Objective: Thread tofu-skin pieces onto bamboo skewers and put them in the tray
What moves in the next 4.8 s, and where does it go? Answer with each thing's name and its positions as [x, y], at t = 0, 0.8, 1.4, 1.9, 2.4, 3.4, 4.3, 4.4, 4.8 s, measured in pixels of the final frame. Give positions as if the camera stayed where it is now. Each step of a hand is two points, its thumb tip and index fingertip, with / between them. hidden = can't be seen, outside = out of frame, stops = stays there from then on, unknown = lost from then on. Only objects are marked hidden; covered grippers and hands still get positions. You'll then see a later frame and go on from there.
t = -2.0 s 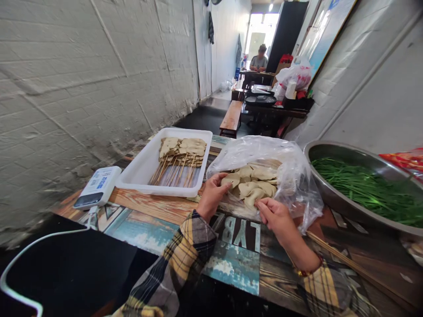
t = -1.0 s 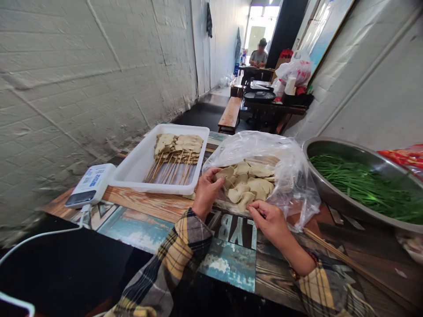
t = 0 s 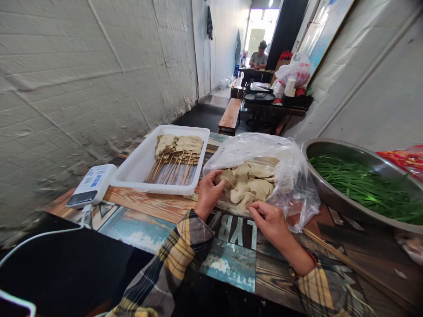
left hand: [227, 181]/[226, 173] [230, 179]/[228, 179] [228, 178]/[226, 184] [225, 179]/[225, 183] [229, 180]/[226, 186] [227, 179]/[227, 184] [227, 182]/[231, 188] stops

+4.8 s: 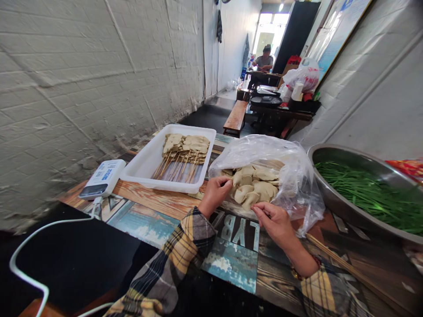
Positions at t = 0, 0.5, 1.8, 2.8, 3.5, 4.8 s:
beige tofu-skin piece: [237, 180] [238, 179] [247, 183] [239, 180] [236, 182] [235, 177]
left hand: [233, 182]/[234, 190] [235, 181]/[235, 189] [250, 184]/[245, 190] [242, 179]/[240, 184] [246, 181]/[248, 186] [236, 177]/[232, 182]

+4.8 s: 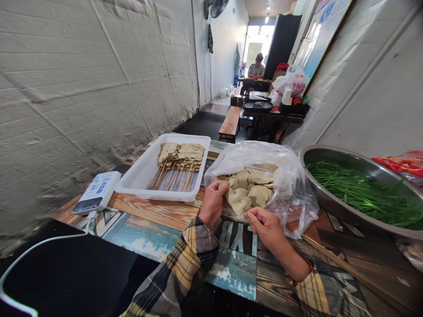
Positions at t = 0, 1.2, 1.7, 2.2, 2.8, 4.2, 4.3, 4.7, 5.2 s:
bamboo skewer with tofu-skin pieces: [241, 203] [243, 199] [242, 198] [247, 200] [241, 203] [242, 202] [242, 202] [244, 202] [256, 195]
left hand: [232, 183]/[228, 188] [240, 186]/[241, 187] [240, 186]/[244, 188] [246, 189]/[250, 195] [229, 179]/[230, 180] [234, 183]/[232, 184] [234, 183]/[232, 185] [236, 184]/[233, 185] [226, 182]/[227, 180]
right hand: [247, 213]/[246, 222] [251, 210]/[246, 216] [248, 211]/[244, 218] [251, 209]/[247, 216] [248, 211]/[245, 221] [248, 213]/[245, 219] [249, 213]/[246, 219] [250, 213]/[247, 219] [270, 197]/[266, 201]

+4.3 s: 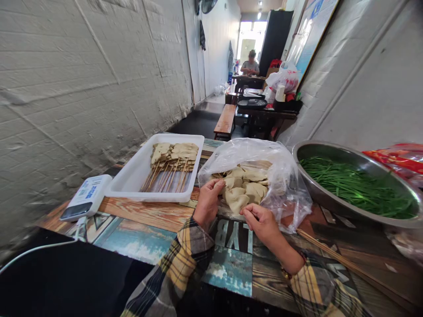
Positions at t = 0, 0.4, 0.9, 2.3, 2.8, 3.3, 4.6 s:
bamboo skewer with tofu-skin pieces: [237, 201] [238, 200] [251, 193] [242, 198] [238, 201] [238, 203] [216, 290]
beige tofu-skin piece: [226, 183] [228, 182] [226, 184] [215, 182] [211, 186] [213, 187] [197, 237]
left hand: [228, 182]/[226, 184] [230, 183]/[227, 184] [220, 181]/[221, 179] [217, 182]/[214, 178] [216, 181]/[213, 178] [216, 182]/[214, 178] [196, 243]/[195, 244]
right hand: [243, 211]/[240, 217] [244, 211]/[242, 217] [264, 194]/[260, 198] [250, 209]/[250, 216] [249, 213]/[249, 220] [249, 215]/[249, 223] outside

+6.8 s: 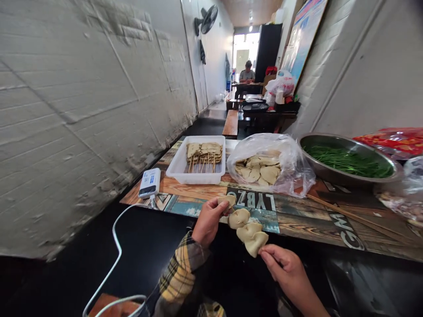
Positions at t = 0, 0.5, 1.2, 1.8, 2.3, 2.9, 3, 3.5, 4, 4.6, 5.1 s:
bamboo skewer with tofu-skin pieces: [247, 231] [246, 234] [244, 239] [243, 240] [243, 239] [243, 238] [243, 238] [241, 238] [238, 235] [239, 234] [236, 220]
beige tofu-skin piece: [227, 201] [225, 206] [226, 213] [223, 215] [223, 215] [225, 214] [225, 214] [224, 214] [222, 213] [223, 211] [223, 197]
left hand: [230, 201]/[228, 209] [229, 207]/[226, 210] [224, 212]/[223, 219] [221, 213]/[221, 219] [223, 214]/[222, 220] [223, 212]/[224, 215] [223, 214]/[224, 216] [220, 215]/[223, 219] [214, 209]/[224, 212] [222, 212]/[225, 214] [231, 207]/[233, 203]
right hand: [262, 251]/[258, 260] [261, 255]/[259, 266] [261, 260]/[259, 268] [261, 261]/[258, 266] [262, 260]/[258, 263] [259, 260]/[257, 268] [259, 260]/[258, 269] [255, 258]/[256, 272] [252, 255]/[253, 267] [251, 255]/[249, 262] [245, 237]/[242, 245]

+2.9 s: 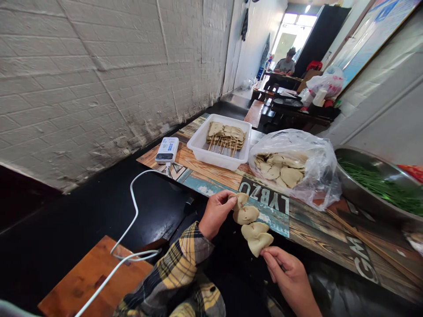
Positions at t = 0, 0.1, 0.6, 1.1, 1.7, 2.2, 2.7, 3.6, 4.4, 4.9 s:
bamboo skewer with tofu-skin pieces: [252, 229] [253, 229] [251, 228] [250, 224] [250, 224] [252, 210] [252, 206] [252, 209] [256, 211] [258, 213]
beige tofu-skin piece: [241, 200] [241, 200] [240, 200] [239, 198] [240, 197] [244, 182] [245, 180] [245, 182] [248, 184] [250, 187]
left hand: [239, 198]/[239, 201] [239, 199]/[239, 201] [236, 199]/[237, 204] [233, 192]/[240, 197] [240, 198]/[241, 200] [252, 195]/[252, 192] [256, 192]/[252, 189] [253, 188]/[249, 186] [257, 196]/[254, 189] [261, 198]/[256, 191]
right hand: [264, 254]/[258, 260] [265, 254]/[259, 262] [262, 251]/[258, 264] [260, 248]/[255, 258] [258, 247]/[252, 252] [256, 229]/[250, 235] [259, 232]/[250, 231] [257, 230]/[249, 231] [264, 226]/[254, 227] [265, 223]/[256, 223]

